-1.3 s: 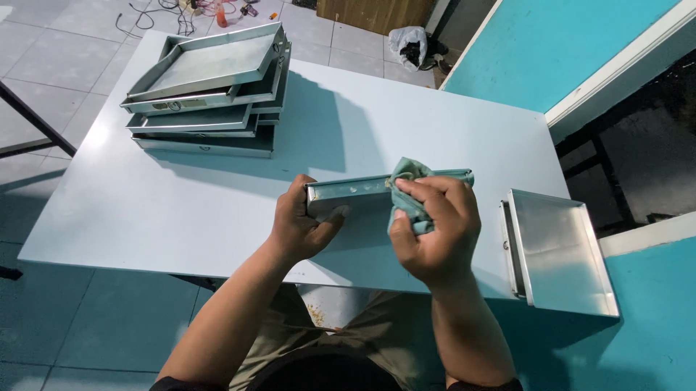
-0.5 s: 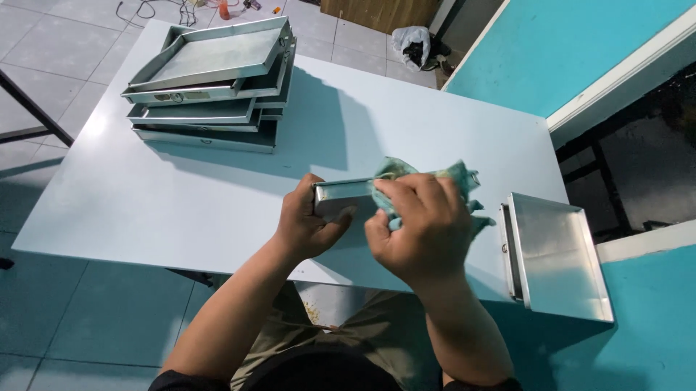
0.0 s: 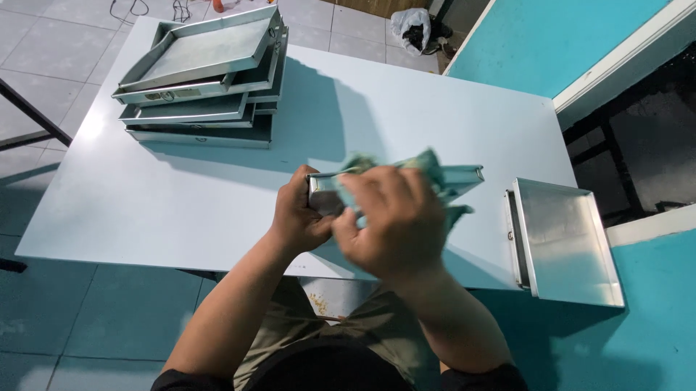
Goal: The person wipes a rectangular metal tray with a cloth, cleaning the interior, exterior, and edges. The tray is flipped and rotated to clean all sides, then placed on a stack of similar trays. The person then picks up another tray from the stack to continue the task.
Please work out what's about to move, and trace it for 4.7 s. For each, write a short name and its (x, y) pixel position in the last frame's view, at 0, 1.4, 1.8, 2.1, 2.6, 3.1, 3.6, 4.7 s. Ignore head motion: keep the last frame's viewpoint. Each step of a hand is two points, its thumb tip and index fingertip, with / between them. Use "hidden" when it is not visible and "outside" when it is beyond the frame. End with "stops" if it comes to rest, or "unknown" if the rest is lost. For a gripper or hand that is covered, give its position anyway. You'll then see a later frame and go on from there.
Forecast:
square metal tray: (391, 198) (384, 194) (387, 197) (396, 205) (397, 204) (399, 207) (400, 198) (407, 193)
green cloth: (400, 185) (469, 169) (433, 174) (440, 176) (502, 212) (471, 258) (505, 227) (385, 181)
left hand: (342, 203)/(321, 192) (344, 205)/(317, 192) (344, 210)/(317, 190) (336, 236)/(317, 214) (312, 235)/(302, 232) (333, 208)/(320, 183) (355, 208)/(336, 166) (345, 208)/(331, 184)
right hand: (355, 212)/(339, 178) (464, 185)/(457, 160) (422, 197)/(413, 168) (431, 201)/(424, 172) (496, 211)/(501, 188) (474, 239)/(473, 227) (488, 230)/(504, 211) (353, 207)/(342, 182)

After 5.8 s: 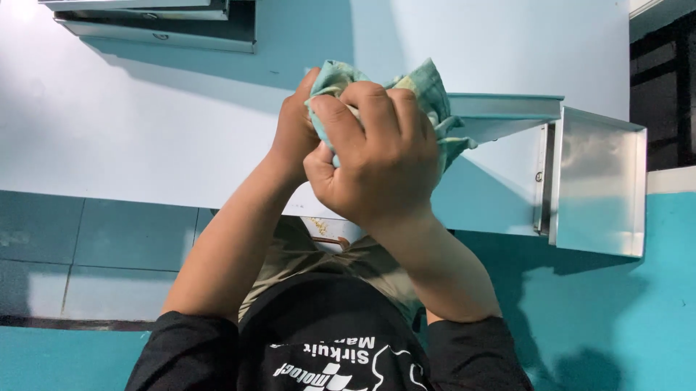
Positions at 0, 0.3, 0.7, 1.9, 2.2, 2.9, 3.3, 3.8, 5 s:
square metal tray: (440, 117) (428, 118) (435, 121) (426, 101) (429, 117) (434, 125) (445, 129) (432, 134) (423, 139)
green cloth: (386, 103) (455, 103) (545, 133) (513, 170) (596, 172) (523, 114) (420, 118) (510, 113) (517, 110)
left hand: (330, 101)/(318, 108) (381, 134)/(339, 104) (376, 140)/(336, 111) (324, 127)/(307, 91) (363, 135)/(355, 102) (388, 157)/(361, 111) (366, 145)/(351, 112) (389, 154)/(361, 109) (379, 153)/(353, 113)
right hand: (337, 139)/(320, 103) (430, 133)/(424, 100) (546, 129)/(553, 99) (521, 158)/(528, 137) (580, 184)/(622, 145) (509, 133)/(511, 89) (359, 156)/(358, 113) (492, 133)/(496, 98) (492, 133)/(498, 100)

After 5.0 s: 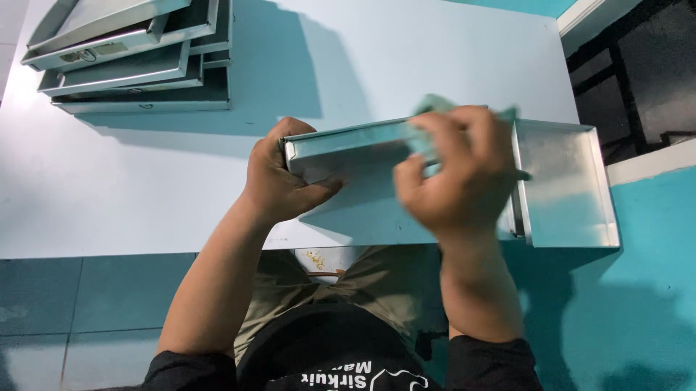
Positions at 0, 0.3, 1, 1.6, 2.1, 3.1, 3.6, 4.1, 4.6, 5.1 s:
square metal tray: (383, 163) (380, 160) (349, 140) (314, 154) (350, 182) (346, 184) (352, 177) (344, 181) (315, 180) (217, 196)
green cloth: (440, 128) (453, 120) (385, 132) (362, 193) (400, 202) (393, 154) (353, 174) (431, 199) (422, 200) (392, 187)
left hand: (340, 180)/(312, 149) (343, 178)/(311, 148) (308, 153)/(292, 134) (260, 175)/(249, 181) (290, 258)/(281, 253) (320, 218)/(305, 173) (339, 240)/(286, 171) (336, 236)/(282, 167) (257, 202)/(217, 179) (182, 272)/(157, 258)
right hand: (426, 150)/(424, 123) (439, 135)/(440, 111) (352, 166)/(350, 120) (354, 207)/(348, 185) (386, 213)/(377, 200) (354, 149)/(362, 130) (315, 195)/(294, 172) (427, 212)/(421, 181) (402, 203)/(390, 180) (362, 196)/(350, 176)

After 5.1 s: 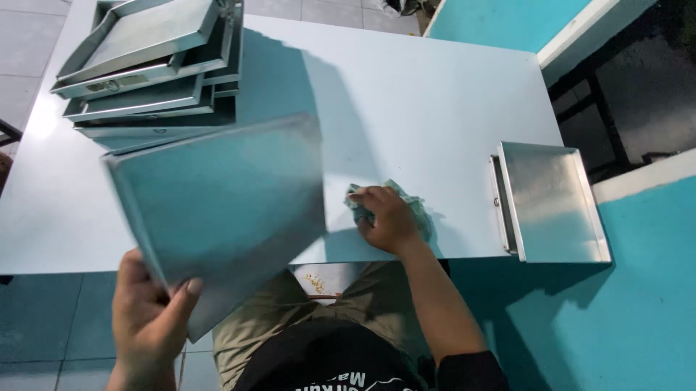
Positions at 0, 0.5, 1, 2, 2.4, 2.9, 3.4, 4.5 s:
square metal tray: (226, 212) (337, 154) (399, 184) (456, 172) (557, 195) (566, 202) (559, 205) (549, 204)
green cloth: (389, 206) (376, 212) stops
left hand: (191, 282)/(169, 269) (338, 252)/(352, 235) (390, 260)/(387, 255) (369, 223)/(397, 222) (313, 219)/(303, 188) (308, 221)/(293, 180) (310, 223)/(297, 183) (317, 223)/(303, 187)
right hand: (361, 216)/(350, 197) (335, 297)/(334, 249) (418, 256)/(397, 256) (447, 274)/(440, 268) (516, 248)/(508, 249) (543, 250)/(530, 249) (542, 249)/(534, 253) (486, 247)/(492, 252)

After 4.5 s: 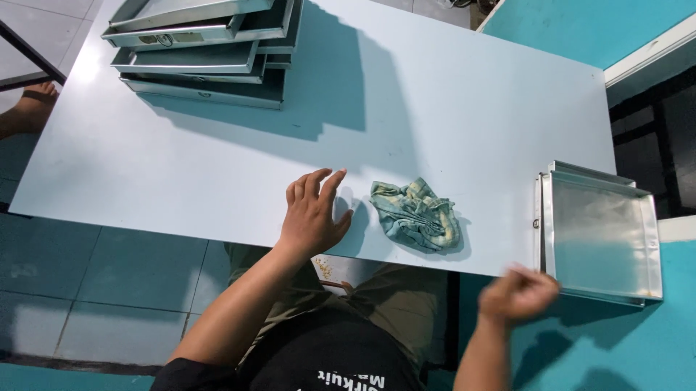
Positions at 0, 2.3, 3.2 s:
rectangular metal tray: (190, 5) hidden (403, 100)
left hand: (348, 213)/(341, 174) (293, 25)/(299, 28) (369, 134)/(371, 140)
right hand: (520, 269)/(525, 275) (384, 225)/(391, 202) (383, 228)/(391, 202)

